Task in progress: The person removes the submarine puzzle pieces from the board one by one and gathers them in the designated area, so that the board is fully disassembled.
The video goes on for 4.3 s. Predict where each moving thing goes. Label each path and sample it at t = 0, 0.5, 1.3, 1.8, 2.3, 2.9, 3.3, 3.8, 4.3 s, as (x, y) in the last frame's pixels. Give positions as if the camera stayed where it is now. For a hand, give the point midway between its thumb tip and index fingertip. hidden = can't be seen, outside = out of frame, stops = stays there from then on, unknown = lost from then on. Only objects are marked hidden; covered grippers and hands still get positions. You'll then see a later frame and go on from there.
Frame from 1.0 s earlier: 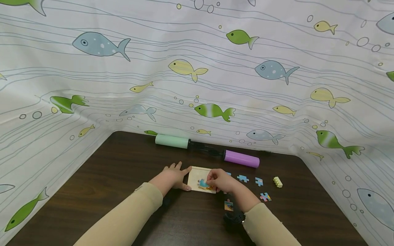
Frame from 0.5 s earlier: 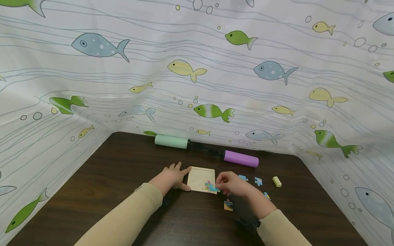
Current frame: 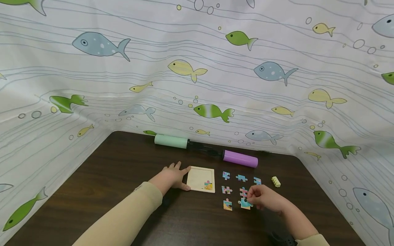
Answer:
yellow-orange puzzle corner piece: (208, 185) (208, 185) (208, 185) (208, 185) (208, 186) (208, 185) (212, 187) (239, 194) (264, 204)
right hand: (245, 202) (248, 203) (225, 190) (210, 187) (207, 188) (207, 186) (212, 184) (238, 191) (263, 201)

